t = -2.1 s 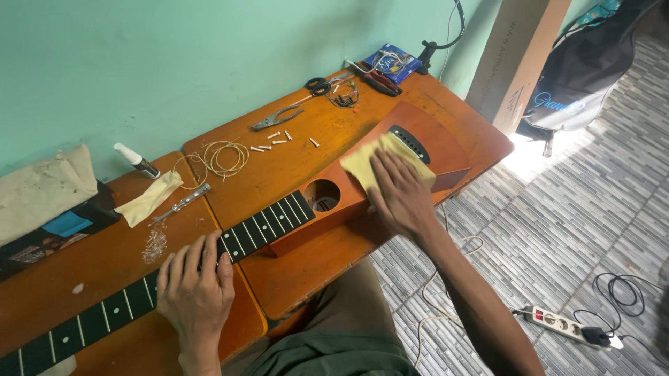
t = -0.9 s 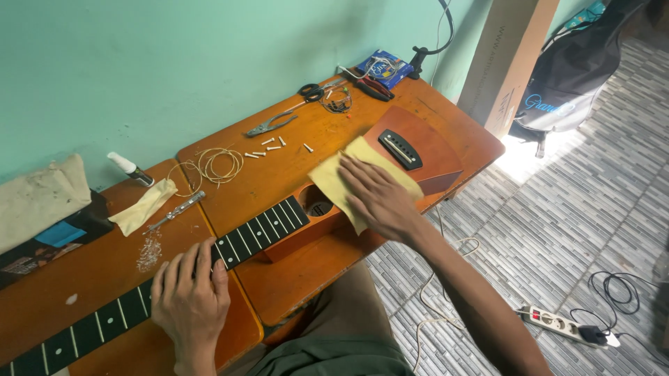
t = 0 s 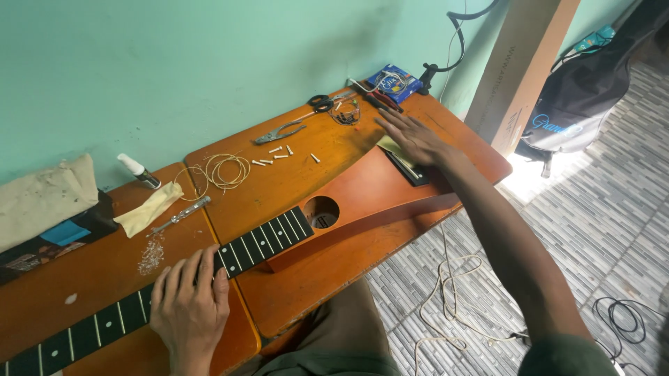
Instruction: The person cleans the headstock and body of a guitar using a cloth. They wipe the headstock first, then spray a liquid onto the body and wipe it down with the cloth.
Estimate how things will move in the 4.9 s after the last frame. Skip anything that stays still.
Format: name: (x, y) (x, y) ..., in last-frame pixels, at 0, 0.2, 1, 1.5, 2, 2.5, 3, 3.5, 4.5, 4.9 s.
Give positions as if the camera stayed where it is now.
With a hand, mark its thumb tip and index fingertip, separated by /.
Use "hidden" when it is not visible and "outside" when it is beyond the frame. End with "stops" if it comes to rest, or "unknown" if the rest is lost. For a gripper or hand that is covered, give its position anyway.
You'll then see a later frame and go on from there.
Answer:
yellow cleaning cloth: (397, 149) (439, 185) (430, 173) (395, 134) (438, 191) (392, 147) (437, 189) (413, 144) (438, 193) (456, 195)
right hand: (393, 135)/(375, 117) (444, 191)/(426, 165) (430, 179)/(417, 152) (397, 139)/(384, 122) (445, 190)/(426, 166) (387, 131)/(373, 116) (450, 200)/(431, 172) (418, 143)/(401, 129) (418, 223)/(421, 197) (449, 210)/(448, 188)

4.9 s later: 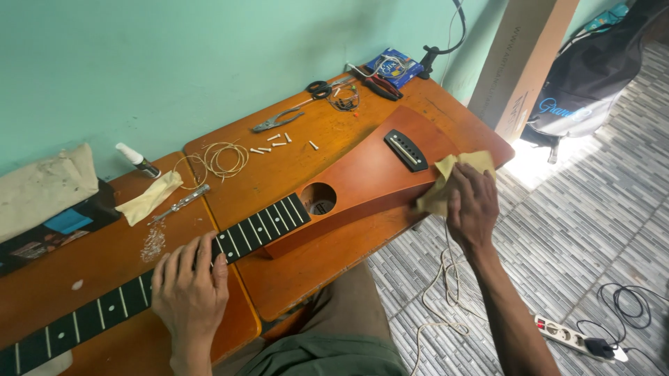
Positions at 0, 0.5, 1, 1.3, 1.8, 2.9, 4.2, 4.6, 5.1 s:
yellow cleaning cloth: (454, 178) (355, 140) (366, 184) (338, 182) (349, 155) (325, 188) (329, 191) (332, 174) (342, 178)
right hand: (447, 193)/(446, 171) (337, 127)/(358, 108) (356, 193)/(358, 159) (320, 195)/(316, 162) (334, 160)/(327, 135) (306, 165)/(305, 136) (322, 200)/(311, 167) (304, 163)/(299, 139) (322, 149)/(352, 163)

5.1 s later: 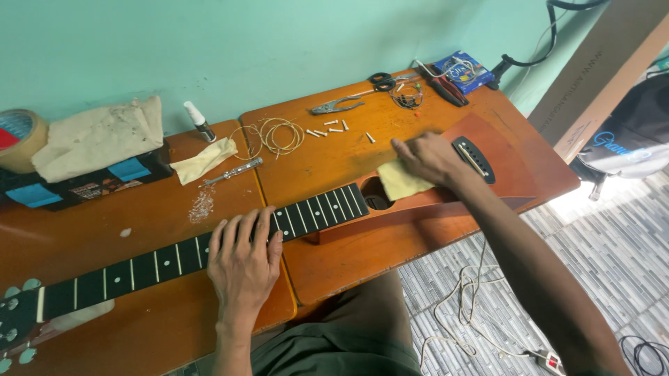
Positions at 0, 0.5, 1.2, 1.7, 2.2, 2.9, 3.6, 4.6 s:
yellow cleaning cloth: (403, 178) (423, 158) (433, 152) (344, 196) (394, 163) (408, 183) (391, 188) (454, 174)
right hand: (390, 144)/(417, 164) (412, 134)/(439, 153) (420, 127)/(454, 148) (348, 175)/(372, 184) (388, 143)/(409, 154) (401, 215)/(397, 176) (365, 216)/(365, 183) (436, 194)/(427, 175)

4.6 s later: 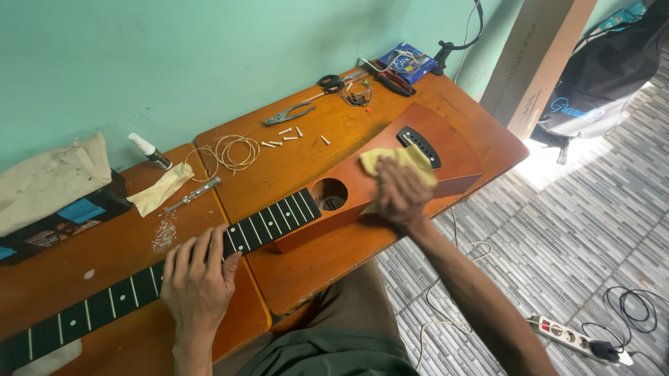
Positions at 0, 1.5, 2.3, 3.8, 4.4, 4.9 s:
yellow cleaning cloth: (398, 167) (422, 187) (381, 200) (476, 169) (374, 140) (361, 185)
left hand: (241, 253)/(221, 226) (232, 251)/(217, 226) stops
right hand: (383, 189)/(375, 172) (419, 192)/(447, 193) (376, 206)/(405, 201) (451, 175)/(487, 165) (339, 155)/(337, 132) (390, 185)/(363, 141)

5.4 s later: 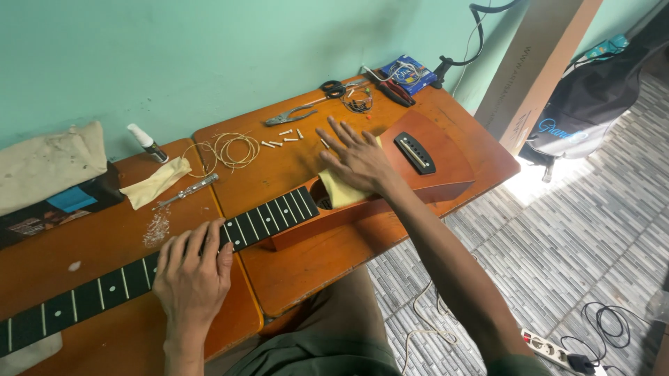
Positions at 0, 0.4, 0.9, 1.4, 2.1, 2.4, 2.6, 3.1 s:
yellow cleaning cloth: (348, 176) (366, 181) (347, 181) (362, 171) (395, 175) (389, 171) (375, 157) (398, 179)
right hand: (321, 158)/(318, 130) (357, 185)/(347, 155) (331, 153)/(319, 138) (347, 171)/(338, 141) (385, 210)/(395, 167) (388, 198)/(392, 158) (371, 173)/(376, 139) (389, 213)/(408, 168)

